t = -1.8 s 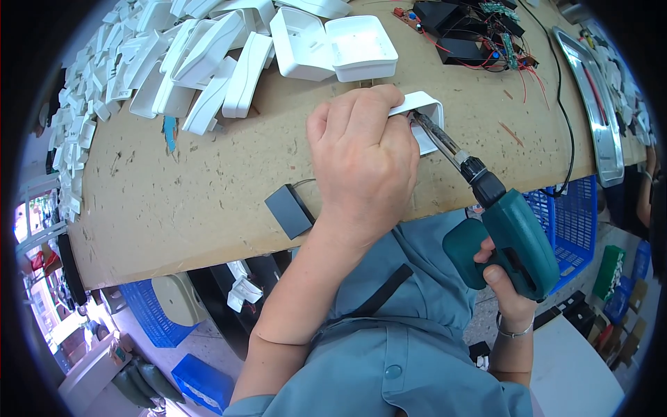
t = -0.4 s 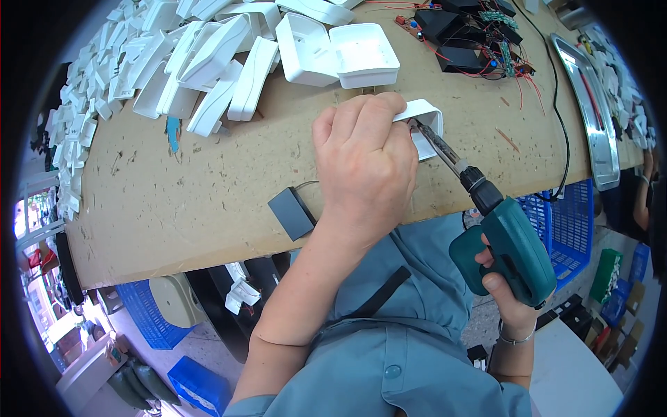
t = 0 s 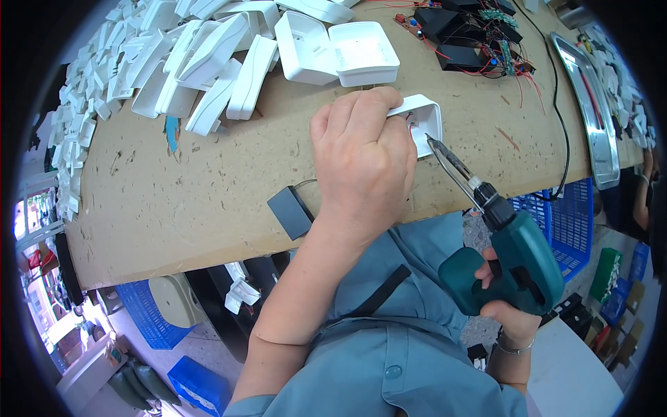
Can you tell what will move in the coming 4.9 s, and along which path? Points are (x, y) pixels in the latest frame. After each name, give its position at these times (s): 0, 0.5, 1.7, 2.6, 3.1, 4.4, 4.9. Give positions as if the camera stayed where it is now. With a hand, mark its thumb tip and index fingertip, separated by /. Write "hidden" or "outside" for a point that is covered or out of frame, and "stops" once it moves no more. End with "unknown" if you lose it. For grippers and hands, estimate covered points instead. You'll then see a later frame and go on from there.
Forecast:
green soldering gun: (518, 253) (564, 276) (514, 238) (515, 237) (527, 260) (576, 248) (560, 258)
white plastic housing: (417, 123) (419, 124) (416, 126) (417, 126) (412, 125) (186, 281) hidden
circuit board with black capacitor and red wires: (291, 212) (292, 212) (292, 212) (292, 211) (293, 213) (265, 346) hidden
left hand: (397, 132)/(399, 126) (399, 133)/(400, 125) (406, 156)/(402, 144) (404, 153)/(398, 140) (397, 142)/(397, 137) (189, 297)/(181, 254) (260, 303)/(257, 284)
right hand: (478, 316)/(499, 244) (534, 324)/(533, 258) (484, 276)/(502, 229) (483, 276)/(500, 234) (496, 296)/(512, 242) (559, 287)/(563, 225) (541, 298)/(548, 229)

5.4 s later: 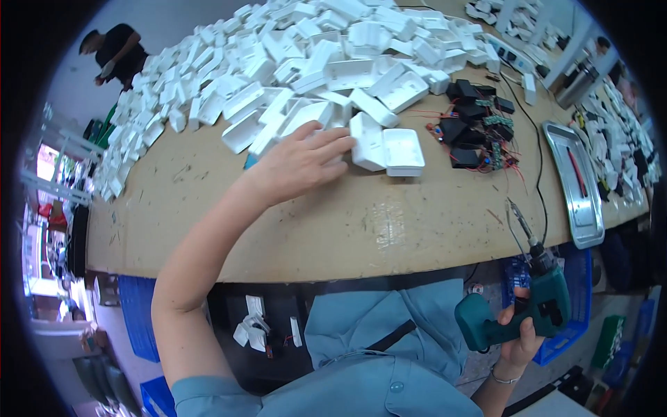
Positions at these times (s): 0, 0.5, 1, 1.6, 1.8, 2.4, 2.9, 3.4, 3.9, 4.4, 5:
green soldering gun: (542, 297) (544, 289) (544, 290) (545, 288) (549, 290) (547, 277) (520, 268) (472, 255) (433, 258) (460, 255) (489, 247)
white plastic housing: (316, 119) (371, 168) (404, 216) (411, 217) stops
circuit board with black capacitor and red wires: hidden hidden hidden hidden hidden (440, 102) (408, 160) (391, 254) (314, 222) (323, 224) (332, 228)
left hand: (320, 170)/(339, 162) (355, 149)/(354, 126) (389, 223)/(379, 186) (467, 144)/(480, 135) (459, 141)/(462, 141) (450, 69)/(446, 70) (385, 167)/(387, 157) (349, 246)/(371, 235) (373, 267)/(381, 241) (387, 257)/(392, 248) (398, 253)/(399, 248)
right hand: (529, 321)/(536, 284) (532, 311)/(538, 276) (531, 310)/(535, 277) (533, 308)/(536, 275) (538, 307)/(541, 276) (538, 298)/(538, 265) (529, 301)/(504, 246) (476, 299)/(439, 221) (429, 299)/(412, 235) (454, 295)/(436, 231) (490, 275)/(467, 227)

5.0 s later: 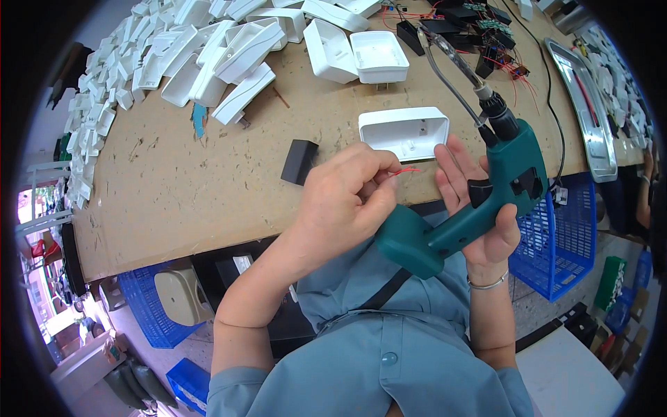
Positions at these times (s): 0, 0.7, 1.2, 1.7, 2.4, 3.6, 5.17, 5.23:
green soldering gun: (511, 172) (519, 196) (540, 211) (544, 224) (506, 272) (492, 246) stops
white plastic housing: (403, 133) (403, 133) (403, 133) (409, 127) (414, 126) (424, 128) hidden (426, 128)
left hand: (391, 182)/(392, 176) (405, 182)/(408, 174) (395, 188)/(393, 176) (408, 159)/(408, 150) (398, 140)/(393, 136) (408, 139)/(402, 136) unknown
right hand: (516, 209)/(479, 145) (523, 237)/(486, 175) (538, 248)/(512, 189) (538, 262)/(519, 203) (478, 314)/(487, 260) (451, 281)/(481, 244) (455, 284)/(485, 242) (455, 285)/(485, 244)

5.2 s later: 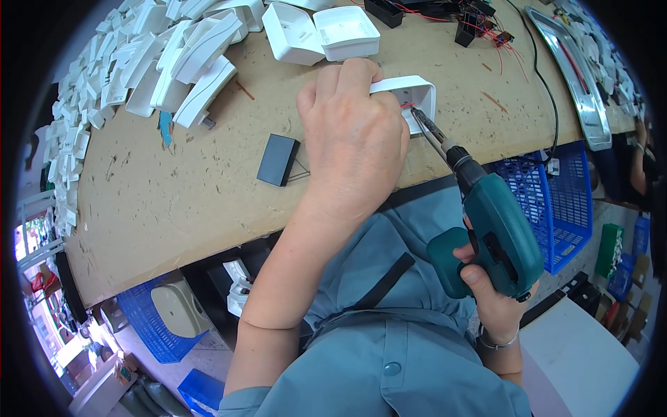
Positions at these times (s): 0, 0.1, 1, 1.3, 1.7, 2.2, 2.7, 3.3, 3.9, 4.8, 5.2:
green soldering gun: (497, 225) (497, 225) (532, 252) (529, 250) (527, 246) (534, 238) (534, 238) (532, 248) (504, 243) (495, 221) (496, 221)
white plastic housing: hidden (406, 101) (404, 104) (400, 101) (399, 102) (385, 101) (385, 102) (402, 104) stops
right hand: (456, 271)/(484, 223) (456, 273)/(485, 224) (499, 298)/(516, 228) (497, 296)/(513, 226) (496, 292)/(506, 226) (505, 281)/(520, 215) (505, 280)/(522, 212) (502, 291)/(514, 223) (464, 293)/(483, 233) (452, 260)/(476, 222) (454, 261)/(477, 226)

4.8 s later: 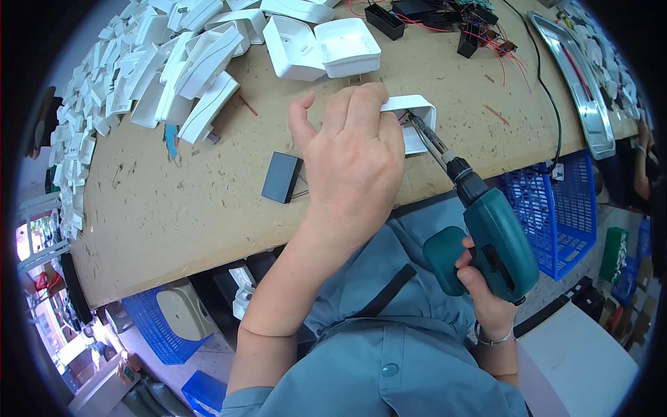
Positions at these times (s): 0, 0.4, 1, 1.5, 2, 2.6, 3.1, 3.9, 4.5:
green soldering gun: (495, 236) (496, 236) (495, 238) (496, 240) (495, 238) (499, 250) (511, 265) (507, 258) (503, 247)
right hand: (452, 273)/(476, 236) (453, 274)/(476, 240) (453, 275)/(478, 241) (451, 278)/(483, 234) (451, 276)/(486, 230) (454, 287)/(484, 243) (469, 299)/(489, 259) (463, 293)/(489, 249) (459, 282)/(487, 239)

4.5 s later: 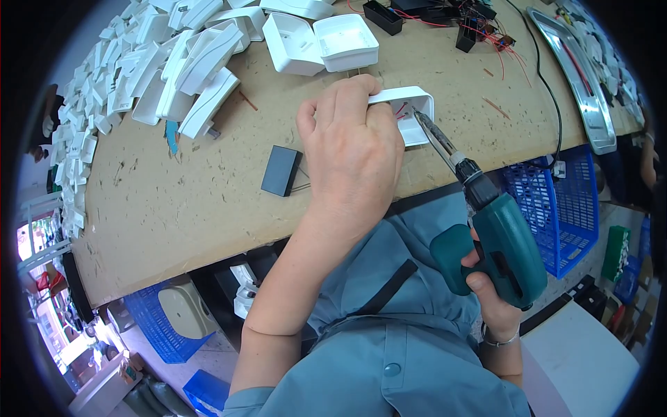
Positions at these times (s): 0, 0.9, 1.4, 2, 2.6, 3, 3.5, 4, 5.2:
green soldering gun: (504, 241) (500, 231) (499, 234) (500, 238) (513, 263) (544, 245) (559, 227) (563, 205) (567, 204)
white plastic housing: (403, 113) hidden hidden (409, 118) (410, 117) (410, 118) (393, 111) (176, 287) hidden
circuit board with black capacitor and red wires: (281, 171) hidden hidden (281, 170) (282, 170) (282, 171) (275, 169) (217, 307) hidden
right hand: (460, 277)/(488, 233) (457, 268)/(491, 222) (455, 274)/(489, 226) (455, 275)/(491, 227) (468, 296)/(491, 255) (521, 278)/(530, 222) (534, 255)/(548, 209) (548, 230)/(550, 184) (552, 230)/(558, 184)

